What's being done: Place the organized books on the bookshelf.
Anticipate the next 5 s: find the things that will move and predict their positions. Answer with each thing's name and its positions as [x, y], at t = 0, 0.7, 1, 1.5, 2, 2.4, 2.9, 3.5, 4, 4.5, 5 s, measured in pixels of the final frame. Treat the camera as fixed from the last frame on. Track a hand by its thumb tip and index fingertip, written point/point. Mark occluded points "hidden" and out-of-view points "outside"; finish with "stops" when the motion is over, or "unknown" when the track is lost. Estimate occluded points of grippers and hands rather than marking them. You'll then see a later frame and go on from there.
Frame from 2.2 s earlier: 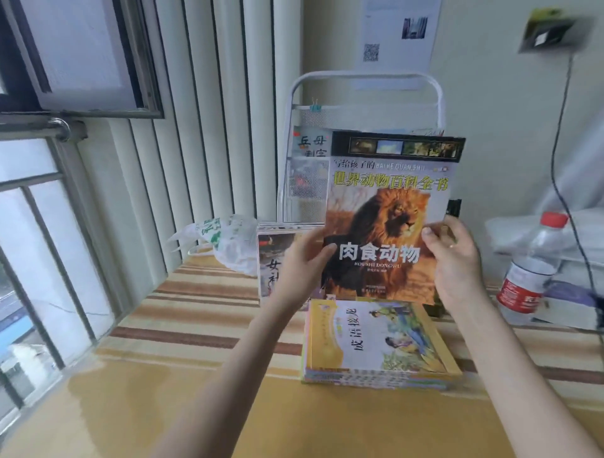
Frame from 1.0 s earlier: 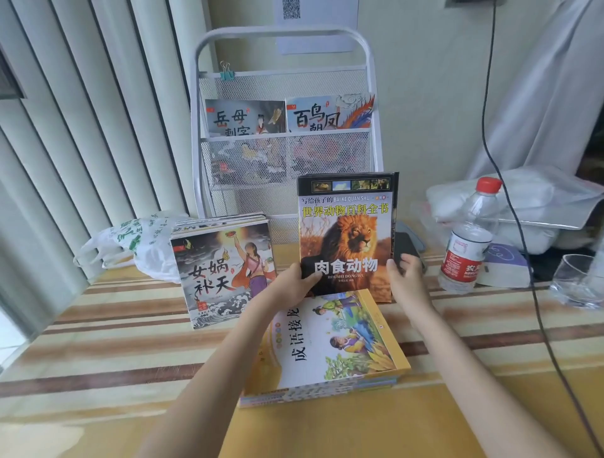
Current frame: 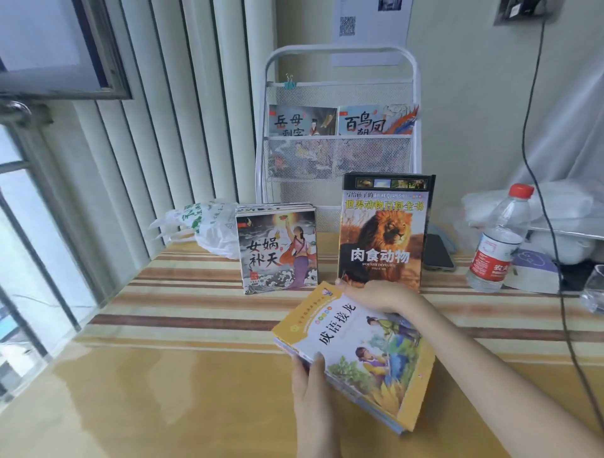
stack of yellow idiom books: [359, 351] [371, 311] [384, 327] [383, 317] [382, 315] [370, 366] [360, 387] [356, 377] stops
stack of folk tale books with goddess cover: [277, 249] [277, 249] [277, 249] [277, 249] [277, 249] [277, 249] [277, 249] [277, 249] [279, 251] [267, 254] [210, 298]
left hand: [318, 346]/[307, 339] [351, 303]/[306, 256] [358, 262]/[347, 229] [343, 230]/[357, 234] [378, 275]/[360, 261] [360, 299]/[338, 320] [322, 309]/[294, 317] [312, 287]/[295, 265] [272, 244]/[247, 236] [255, 240]/[235, 235] [190, 283]/[153, 251]
right hand: [333, 282]/[362, 320] [425, 276]/[407, 296] [458, 244]/[423, 242] [455, 240]/[422, 231] [417, 285]/[413, 282] [388, 303]/[390, 315] [377, 326]/[409, 353] [333, 300]/[349, 274] [296, 223]/[330, 226] [287, 227]/[288, 232] [216, 256]/[230, 249]

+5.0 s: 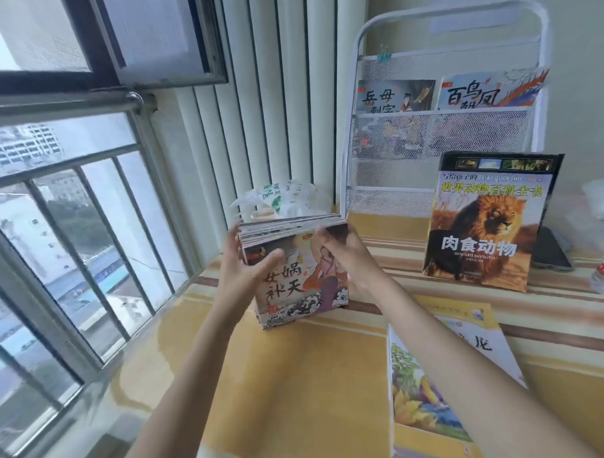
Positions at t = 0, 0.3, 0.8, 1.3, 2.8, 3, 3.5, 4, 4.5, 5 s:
lion-cover animal encyclopedia books: [487, 220] [487, 220] [487, 220] [487, 220] [495, 237] [498, 239] outside outside outside [582, 344]
stack of folk tale books with goddess cover: [297, 272] [299, 276] [308, 344] [312, 353] [306, 316] stops
left hand: [288, 255]/[254, 223] [295, 254]/[264, 244] [305, 308]/[281, 320] [298, 294]/[293, 277] [485, 225]/[460, 208] [475, 228]/[461, 209] [551, 241]/[512, 230] [564, 356]/[552, 355] [569, 357]/[553, 320] [365, 153]/[340, 148]
right hand: [315, 230]/[321, 226] [310, 230]/[323, 228] [311, 286]/[341, 293] [306, 300]/[304, 278] [543, 221]/[557, 224] [538, 223]/[562, 224] outside outside [597, 349]/outside [514, 182]/[548, 180]

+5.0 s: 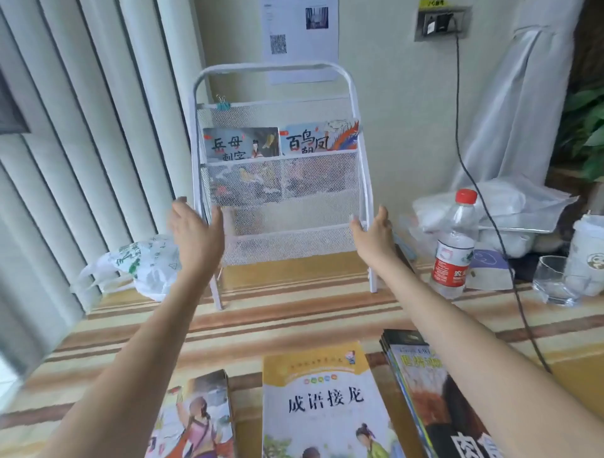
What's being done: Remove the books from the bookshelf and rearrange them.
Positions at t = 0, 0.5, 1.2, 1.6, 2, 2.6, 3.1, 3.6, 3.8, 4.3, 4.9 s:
white mesh book rack: [285, 181] [284, 181] [283, 202] [277, 207] stops
phoenix-cover picture books: [320, 157] [320, 157] [320, 157] [320, 157] [325, 167] [327, 169] [336, 133] [272, 198] [279, 213] [320, 293] [334, 315]
grey-blue picture book: [243, 165] [243, 165] [243, 165] [243, 165] [235, 180] [233, 179] [224, 115] [189, 164] [202, 224] [232, 282] [232, 303]
left hand: [214, 206]/[187, 202] [204, 219]/[204, 225] [186, 251]/[178, 251] [217, 160]/[197, 124] [245, 153]/[235, 125] [243, 144]/[223, 125] [217, 69]/[221, 59] [273, 109]/[263, 122] [253, 157]/[252, 175] [272, 291]/[263, 296] [255, 300]/[252, 326]
right hand: [354, 215]/[379, 209] [363, 213]/[362, 231] [383, 236]/[382, 254] [324, 155]/[345, 121] [297, 143]/[314, 135] [321, 150]/[318, 137] [330, 72]/[326, 56] [256, 139]/[239, 115] [264, 161]/[238, 157] [285, 247]/[291, 219] [355, 311]/[363, 303]

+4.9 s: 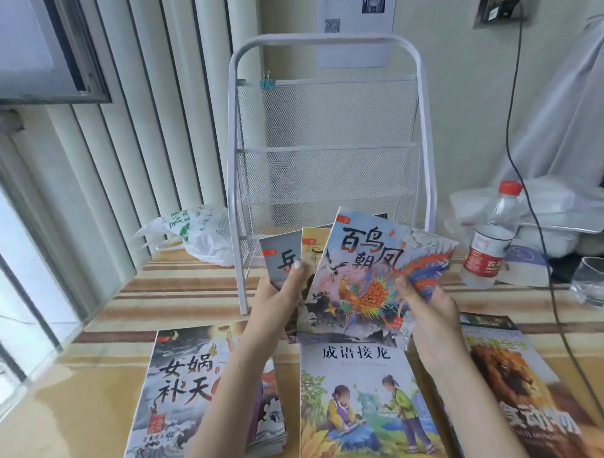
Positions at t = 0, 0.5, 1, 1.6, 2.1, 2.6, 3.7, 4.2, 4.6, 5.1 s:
phoenix-cover picture books: [373, 281] [377, 287] [374, 286] [357, 285] [358, 289] [319, 312] [215, 384] [221, 381] [219, 385] [213, 379]
left hand: [303, 260]/[299, 282] [304, 270]/[302, 262] [298, 264]/[308, 276] [323, 280]/[316, 270] [331, 288]/[309, 293] [293, 298]/[278, 286] [165, 377]/[181, 353] [230, 316]/[223, 320] [229, 318]/[222, 323] [277, 324]/[273, 298]
right hand: [394, 278]/[399, 276] [403, 289]/[406, 274] [401, 285]/[411, 265] [390, 283]/[387, 274] [388, 286]/[389, 270] [344, 291]/[366, 267] [238, 363]/[250, 319] [232, 364]/[250, 327] [234, 365]/[252, 327] [333, 310]/[345, 278]

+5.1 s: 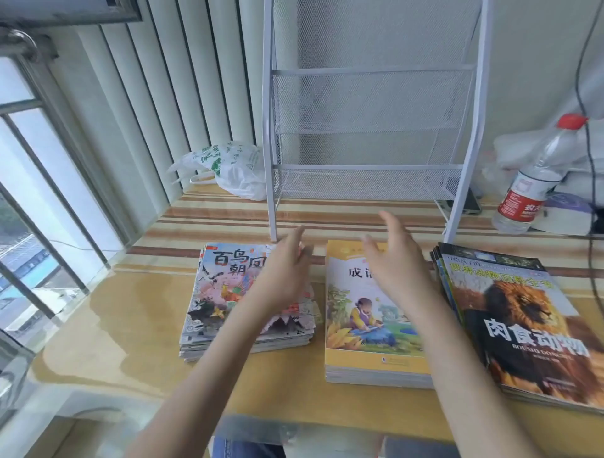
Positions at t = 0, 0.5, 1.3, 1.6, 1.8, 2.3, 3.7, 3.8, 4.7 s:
stack of yellow idiom books: [376, 312] [389, 311] [431, 251] [431, 249] [431, 244] [411, 151] [309, 111] [311, 113] [314, 126]
left hand: [310, 243]/[306, 222] [352, 259]/[337, 259] [413, 209]/[375, 187] [400, 180]/[388, 177] [398, 178]/[386, 167] [397, 126]/[365, 112] [304, 67]/[294, 67] [305, 70]/[295, 69] [273, 116]/[278, 128]
right hand: [364, 232]/[378, 205] [400, 274]/[403, 266] [463, 213]/[463, 183] [484, 196]/[462, 176] [478, 186]/[453, 172] [455, 114]/[439, 120] [353, 54]/[346, 68] [356, 57]/[342, 70] [385, 152]/[394, 186]

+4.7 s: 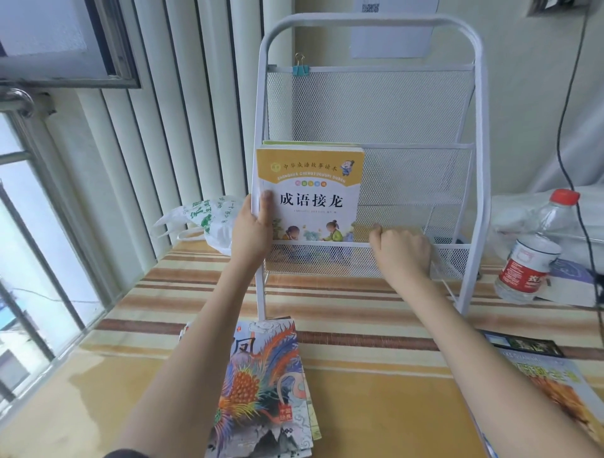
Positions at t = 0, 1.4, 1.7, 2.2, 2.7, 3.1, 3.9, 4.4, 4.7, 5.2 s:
phoenix-cover picture books: [253, 392] [235, 367] [226, 332] [225, 380] [229, 377] [263, 244] [327, 102] [322, 125] stops
left hand: [266, 187]/[270, 196] [188, 358]/[173, 349] [182, 334]/[130, 278] [209, 325]/[184, 304] [211, 354]/[187, 336] [242, 205]/[219, 191] [318, 85]/[282, 41] [309, 117]/[282, 88] [288, 100]/[284, 92] [281, 101]/[278, 86]
right hand: [380, 223]/[391, 257] [276, 348]/[292, 310] [266, 312]/[274, 273] [253, 320]/[260, 308] [255, 331]/[275, 357] [295, 197]/[309, 224] [342, 73]/[347, 85] [333, 131]/[337, 138] [348, 144]/[346, 134] [347, 121]/[362, 132]

